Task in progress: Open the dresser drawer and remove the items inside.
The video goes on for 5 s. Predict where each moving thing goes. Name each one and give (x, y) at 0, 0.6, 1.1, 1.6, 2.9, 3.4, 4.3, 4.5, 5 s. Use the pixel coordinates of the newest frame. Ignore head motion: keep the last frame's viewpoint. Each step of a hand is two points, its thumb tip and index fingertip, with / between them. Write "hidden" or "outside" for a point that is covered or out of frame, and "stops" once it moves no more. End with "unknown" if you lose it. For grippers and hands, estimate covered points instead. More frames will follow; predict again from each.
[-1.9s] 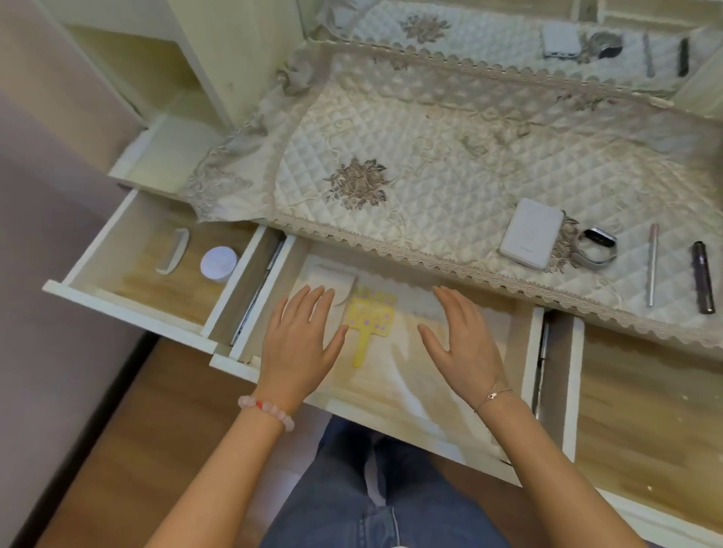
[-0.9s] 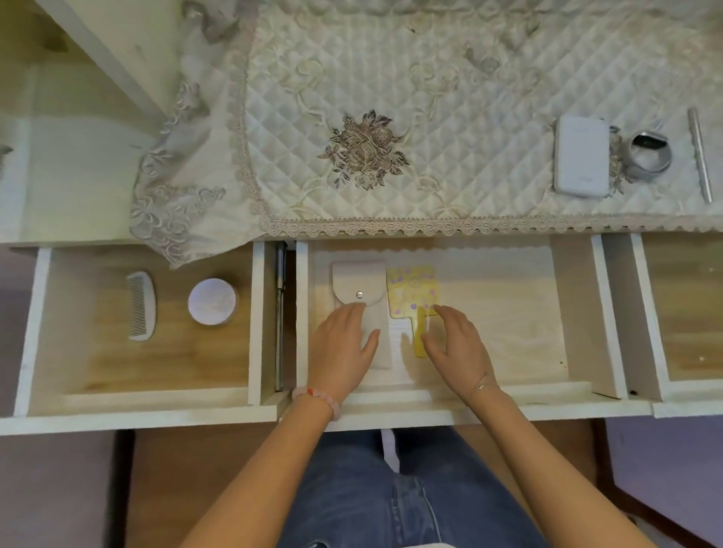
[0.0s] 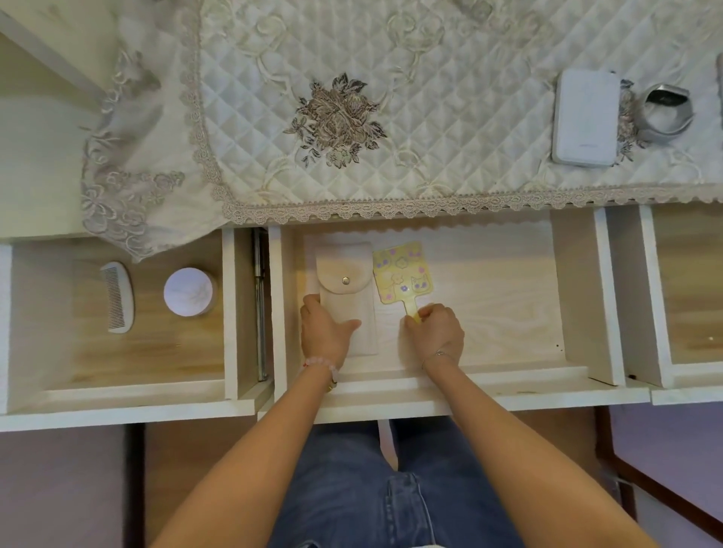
beige snap pouch: (347, 297) (359, 305) (360, 285) (395, 177) (409, 116) stops
yellow hand mirror: (403, 277) (409, 280) (437, 260) (492, 155) (490, 92) stops
left hand: (360, 320)/(323, 301) (355, 316)/(339, 302) (352, 302)/(333, 279) (386, 197)/(366, 179) (388, 139)/(373, 118) (369, 218)/(350, 188) (265, 380)/(232, 348) (200, 411)/(163, 380) (44, 441)/(37, 397)
right hand: (409, 317)/(416, 315) (411, 320)/(417, 317) (451, 315)/(452, 311) (501, 211)/(500, 208) (493, 154)/(510, 131) (454, 217)/(484, 169) (345, 337)/(342, 278) (289, 365)/(283, 306) (140, 401)/(149, 340)

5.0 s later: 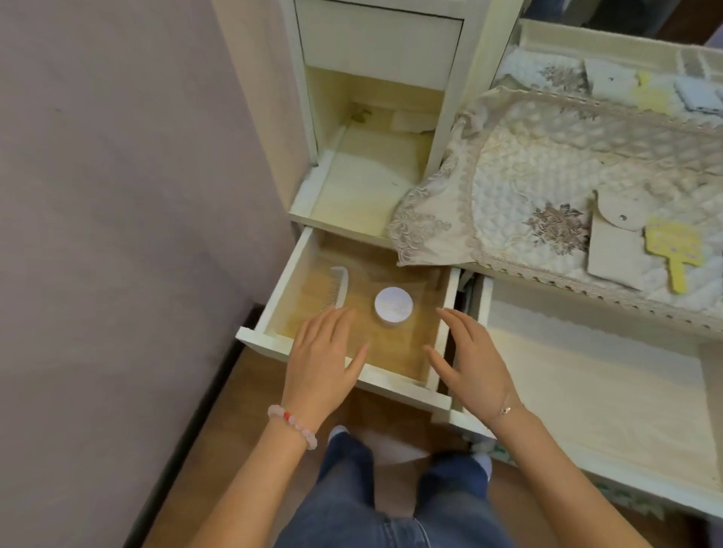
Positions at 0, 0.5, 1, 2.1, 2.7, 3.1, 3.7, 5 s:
cream comb: (338, 288) (338, 288) (338, 288) (339, 290) (335, 287) (380, 283) (483, 203) (476, 209)
round white jar: (393, 305) (393, 305) (393, 305) (387, 308) (397, 307) (448, 310) (539, 229) (534, 219)
left hand: (366, 342)/(350, 317) (330, 314)/(320, 291) (343, 297)/(329, 279) (339, 298)/(333, 291) (330, 296)/(329, 282) (373, 291)/(374, 277) (477, 209)/(478, 199) (466, 221)/(462, 205)
right hand: (424, 344)/(437, 307) (394, 323)/(409, 294) (387, 306)/(407, 285) (386, 309)/(404, 298) (404, 306)/(417, 295) (457, 312)/(470, 300) (551, 230)/(561, 228) (534, 236)/(555, 221)

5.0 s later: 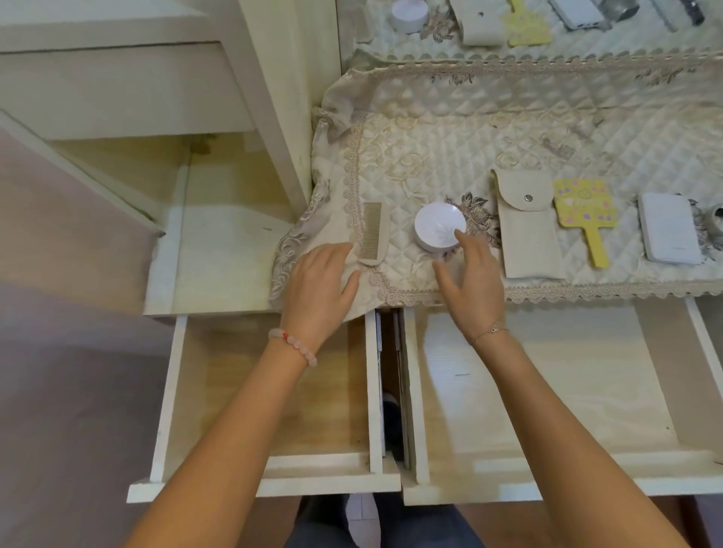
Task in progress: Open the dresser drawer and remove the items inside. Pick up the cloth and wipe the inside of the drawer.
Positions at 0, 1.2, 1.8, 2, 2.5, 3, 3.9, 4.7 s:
left hand: (355, 270)/(347, 247) (189, 511)/(184, 441) outside outside unknown
right hand: (438, 260)/(457, 233) (271, 524)/(316, 432) outside/(156, 451) outside unknown

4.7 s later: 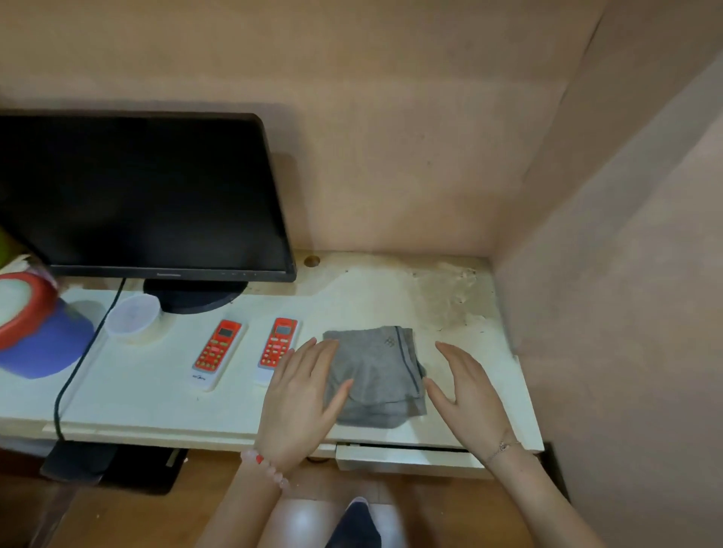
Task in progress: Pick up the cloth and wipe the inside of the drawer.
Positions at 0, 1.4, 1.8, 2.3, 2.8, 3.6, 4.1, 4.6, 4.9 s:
gray cloth: (375, 374) (361, 378) (359, 377) (371, 358) (450, 360) outside hidden hidden hidden
left hand: (348, 378)/(334, 350) (321, 357)/(312, 350) (313, 365)/(305, 351) (321, 354)/(312, 334) (387, 339)/(383, 312) outside unknown
right hand: (424, 375)/(436, 340) (369, 367)/(375, 364) (367, 365)/(373, 358) (382, 345)/(385, 331) (471, 347)/(469, 334) outside unknown

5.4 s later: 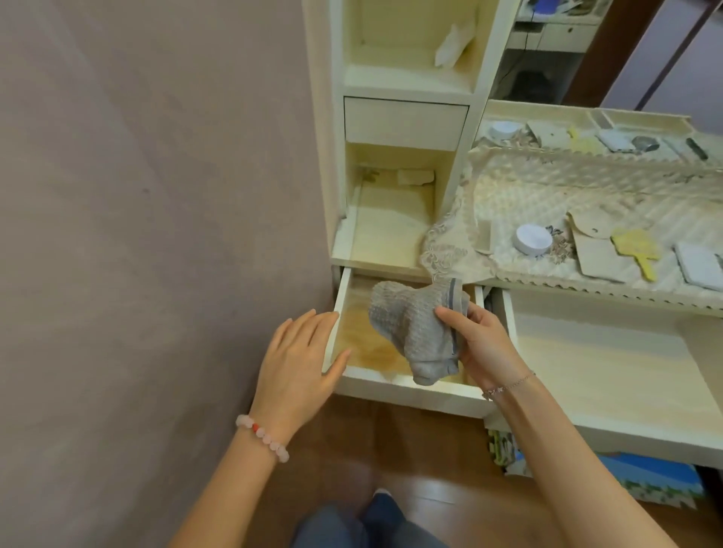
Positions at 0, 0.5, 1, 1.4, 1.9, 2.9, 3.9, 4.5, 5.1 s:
gray cloth: (419, 327) (403, 304) (397, 322) (399, 325) (400, 333) (399, 333) (414, 314) (392, 312) (392, 308)
left hand: (347, 348)/(334, 320) (344, 293)/(339, 280) (341, 306)/(338, 298) (345, 312)/(342, 302) (348, 323)/(343, 292) (343, 299)/(342, 289) stops
right hand: (436, 310)/(427, 303) (410, 296)/(410, 291) (414, 323)/(413, 326) (419, 318)/(427, 299) (395, 341)/(408, 315) (391, 335)/(401, 312) (405, 311)/(414, 290) (387, 312)/(389, 299) (385, 300)/(388, 283)

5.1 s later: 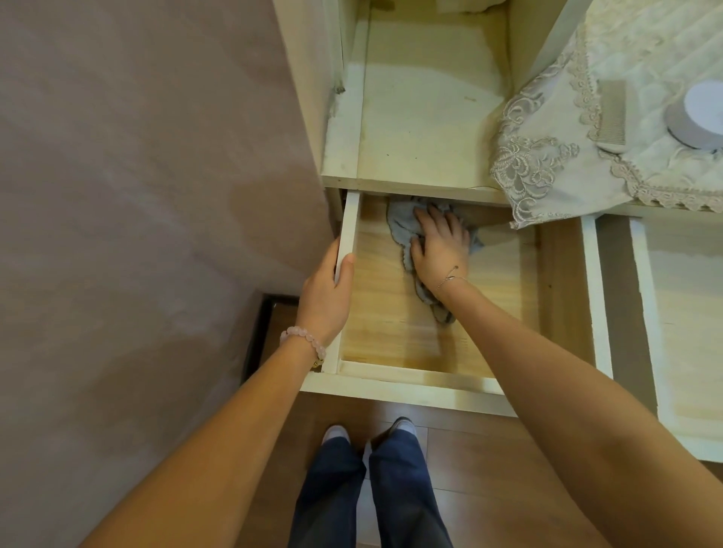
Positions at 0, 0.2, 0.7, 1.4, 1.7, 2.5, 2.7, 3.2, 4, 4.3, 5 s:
gray cloth: (427, 249) (425, 250) (458, 250) (460, 280) (389, 285) (439, 314) (382, 316) (479, 323) (485, 257) (484, 260) (450, 291)
right hand: (416, 237)/(419, 207) (411, 237)/(410, 208) (451, 245)/(448, 220) (446, 278)/(449, 254) (375, 289)/(368, 256) (443, 325)/(424, 295) (377, 328)/(357, 310) (483, 332)/(459, 317) (484, 242)/(471, 217) (473, 255)/(471, 230) (451, 313)/(440, 286)

